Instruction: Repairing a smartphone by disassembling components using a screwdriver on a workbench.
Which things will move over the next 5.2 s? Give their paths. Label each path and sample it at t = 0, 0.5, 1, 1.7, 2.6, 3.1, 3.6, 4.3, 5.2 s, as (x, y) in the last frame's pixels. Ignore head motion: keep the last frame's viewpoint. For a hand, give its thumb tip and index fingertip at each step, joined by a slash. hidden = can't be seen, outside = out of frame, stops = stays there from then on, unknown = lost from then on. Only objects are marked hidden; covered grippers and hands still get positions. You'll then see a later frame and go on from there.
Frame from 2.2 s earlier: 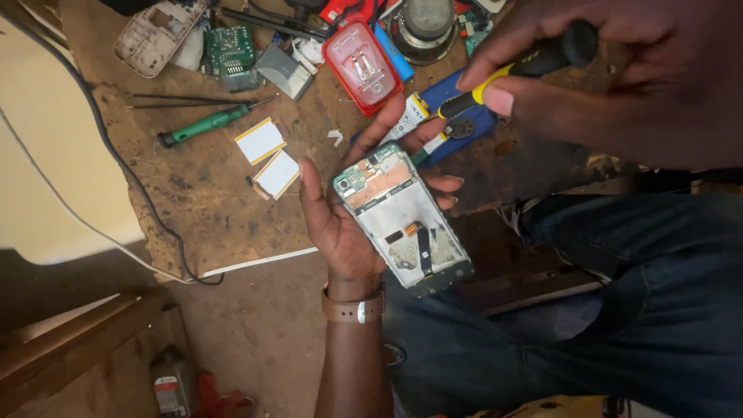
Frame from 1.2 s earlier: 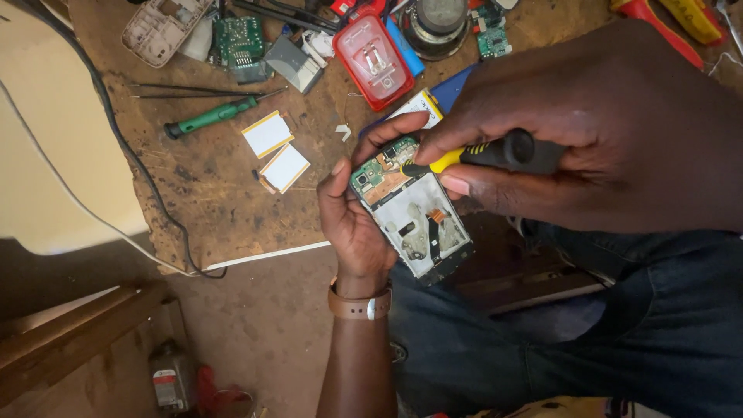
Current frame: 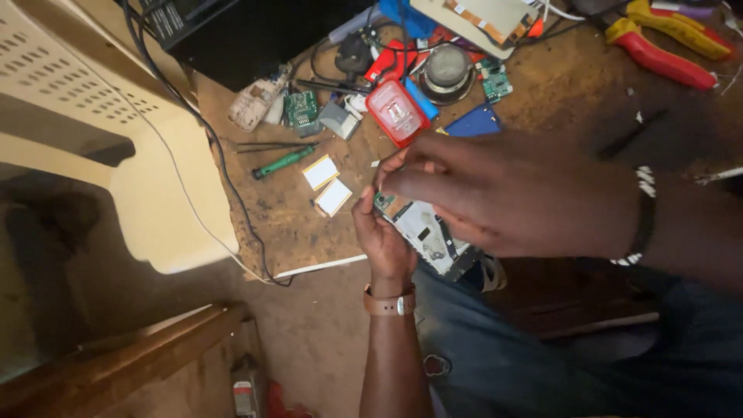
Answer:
yellow and black screwdriver: hidden hidden (438, 192) (422, 200) hidden hidden hidden hidden hidden
left hand: (380, 202)/(382, 183) (371, 207)/(381, 195) (384, 213)/(383, 194) (370, 201)/(396, 181) (374, 199)/(402, 176) (372, 200)/(398, 179) (373, 203)/(386, 194) (375, 201)/(391, 193) (346, 207)/(389, 177)

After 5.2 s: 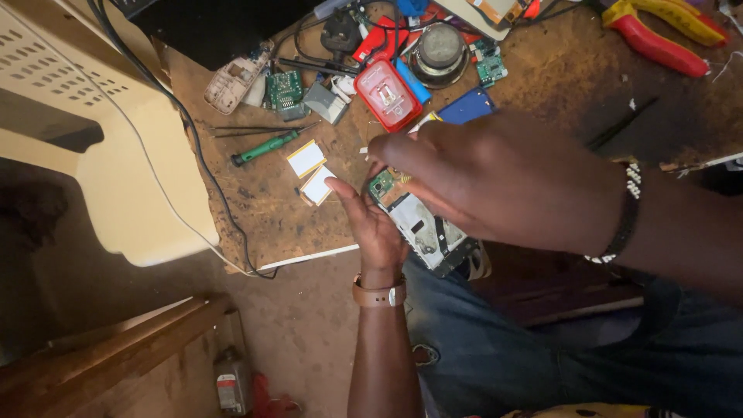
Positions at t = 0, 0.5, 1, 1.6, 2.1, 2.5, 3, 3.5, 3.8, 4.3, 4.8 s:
opened smartphone chassis: (421, 223) (417, 225) (417, 206) (416, 204) (412, 205) (413, 204) (414, 202) (415, 202) (411, 203) (419, 208) (422, 209)
yellow and black screwdriver: hidden hidden (504, 82) (486, 79) (494, 71) (490, 73) (492, 72) (485, 67) (470, 96) (469, 91) (432, 142)
left hand: (330, 186)/(375, 153) (332, 183)/(378, 146) (328, 177)/(400, 136) (328, 175)/(402, 136) (326, 175)/(401, 135) (327, 174)/(402, 134) (327, 173)/(403, 135) (328, 174)/(403, 134) (327, 173)/(402, 135) (383, 165)/(413, 140) (405, 165)/(409, 161)
right hand: (420, 184)/(388, 165) (430, 182)/(369, 176) (498, 105)/(466, 80) (484, 101)/(472, 78) (492, 102)/(475, 66) (486, 98)/(467, 73) (492, 99)/(474, 68) (498, 68)/(500, 60) (473, 108)/(473, 87) (444, 118)/(445, 113) (411, 166)/(404, 152)

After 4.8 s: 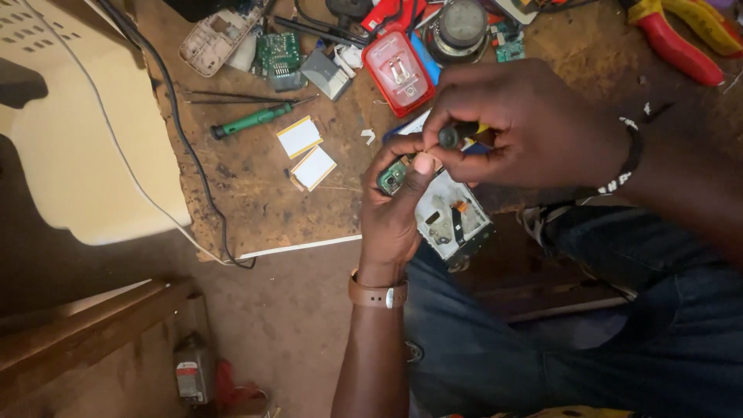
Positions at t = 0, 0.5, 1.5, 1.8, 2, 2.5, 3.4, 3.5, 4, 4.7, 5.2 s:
yellow and black screwdriver: (462, 134) (463, 148) (456, 140) (451, 146) (451, 137) (451, 143) (499, 84) (487, 95) (489, 99) (481, 115) (457, 139)
left hand: (426, 157)/(428, 152) (424, 152)/(430, 153) (422, 154)/(429, 158) (425, 154)/(431, 159) (420, 152)/(428, 153) (421, 153)/(429, 151) (414, 157)/(424, 160) (414, 157)/(423, 159) (409, 157)/(420, 161) (357, 160)/(429, 141) (332, 166)/(421, 142)
right hand: (433, 159)/(428, 142) (447, 163)/(429, 147) (440, 158)/(433, 141) (445, 161)/(434, 142) (431, 154)/(429, 136) (443, 154)/(432, 140) (502, 62)/(474, 78) (480, 91)/(463, 88) (487, 104)/(467, 84) (464, 114)/(456, 102) (450, 162)/(425, 125)

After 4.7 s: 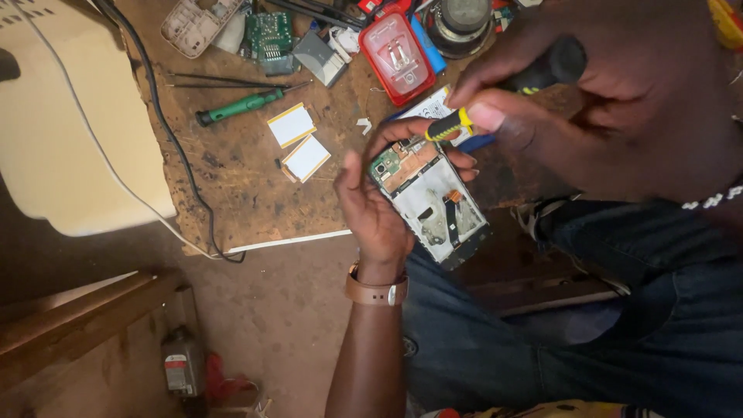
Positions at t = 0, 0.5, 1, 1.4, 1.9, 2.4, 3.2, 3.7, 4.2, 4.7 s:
yellow and black screwdriver: (490, 104) (462, 131) (458, 136) (459, 141) (458, 146) (463, 156) (431, 166) (455, 161) (460, 150) (459, 149)
left hand: (352, 152)/(428, 133) (326, 158)/(421, 134) (331, 156)/(423, 135) (332, 160)/(421, 133) (333, 156)/(426, 135) (334, 155)/(434, 132) (340, 159)/(427, 134) (343, 158)/(423, 135) (360, 165)/(400, 132) (342, 157)/(414, 125)
right hand: (472, 103)/(462, 90) (454, 155)/(427, 115) (453, 162)/(426, 117) (448, 169)/(419, 124) (453, 179)/(429, 132) (450, 184)/(444, 143) (470, 187)/(413, 151) (455, 182)/(405, 148) (464, 170)/(422, 123) (455, 164)/(410, 129)

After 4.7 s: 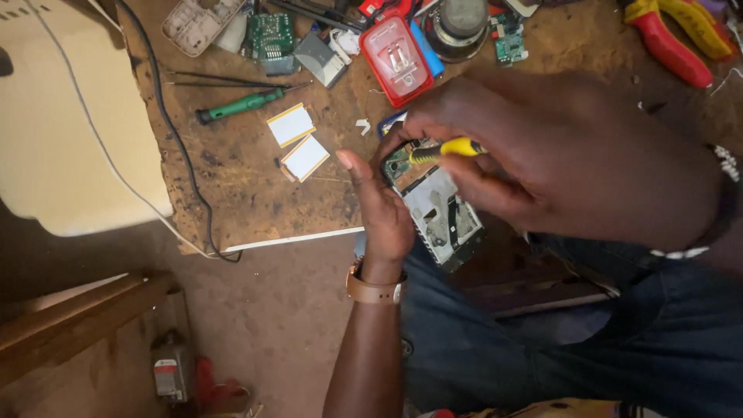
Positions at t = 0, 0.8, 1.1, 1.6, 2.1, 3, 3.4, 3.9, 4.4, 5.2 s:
opened smartphone chassis: (433, 206) (433, 205) (433, 208) (431, 209) (434, 208) (439, 206) (415, 193) (391, 184) (377, 182) (358, 181)
yellow and black screwdriver: (462, 147) (451, 155) (441, 162) (447, 150) (451, 151) (460, 151) (510, 14) (505, 92) (514, 80) (454, 120)
white phone battery with yellow edges and green sticker: (428, 109) (428, 109) (428, 109) (428, 109) (428, 109) (428, 109) (428, 109) (428, 109) (428, 109) (455, 126)
left hand: (343, 156)/(415, 126) (339, 162)/(405, 126) (339, 155)/(420, 130) (361, 167)/(396, 137) (378, 175)/(375, 145) (384, 173)/(374, 138) (297, 170)/(409, 137) (274, 168)/(358, 123) (261, 172)/(340, 121) (242, 175)/(313, 121)
right hand: (458, 163)/(415, 128) (440, 186)/(408, 132) (450, 165)/(416, 159) (434, 177)/(418, 135) (448, 165)/(419, 135) (460, 169)/(408, 128) (513, 41)/(512, 29) (505, 121)/(508, 100) (492, 113)/(484, 80) (483, 145)/(448, 89)

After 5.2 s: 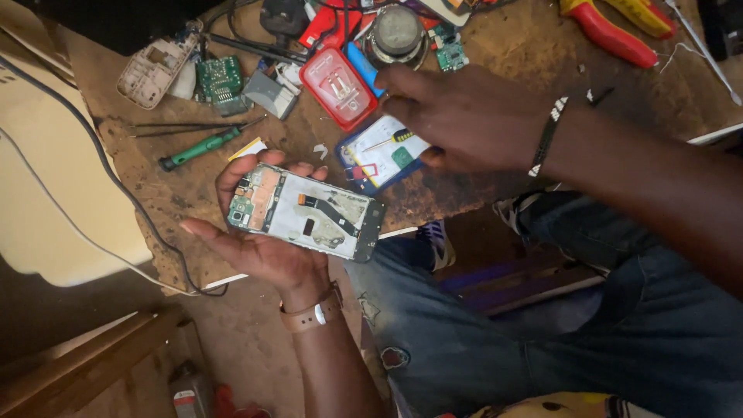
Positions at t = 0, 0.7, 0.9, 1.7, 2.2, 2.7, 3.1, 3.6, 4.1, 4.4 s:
opened smartphone chassis: (305, 212) (308, 211) (310, 211) (336, 225) (341, 226) (345, 226) (352, 226) (302, 216) (306, 220) (310, 222)
yellow and black screwdriver: (404, 135) (411, 81) (427, 71) (498, 31) stops
white phone battery with yellow edges and green sticker: (387, 150) (387, 104) (433, 27) (501, 76) (498, 77) (536, 67) (434, 144) (356, 234) (336, 227) (333, 230)
left hand: (189, 225)/(251, 164) (192, 220)/(256, 161) (192, 216)/(260, 159) (219, 205)/(301, 157) (272, 195)/(304, 158) (273, 194)/(310, 158) (280, 189)/(319, 154) (232, 200)/(279, 161) (228, 199)/(271, 165) (231, 202)/(271, 165)
right hand: (434, 156)/(389, 109) (425, 89)/(412, 64) (463, 25)/(477, 44) (507, 57)/(479, 18) (523, 96)/(478, 45) (531, 72)/(515, 51) (463, 139)/(458, 140) (396, 245)/(376, 239) (391, 248)/(357, 232) (385, 251)/(356, 238)

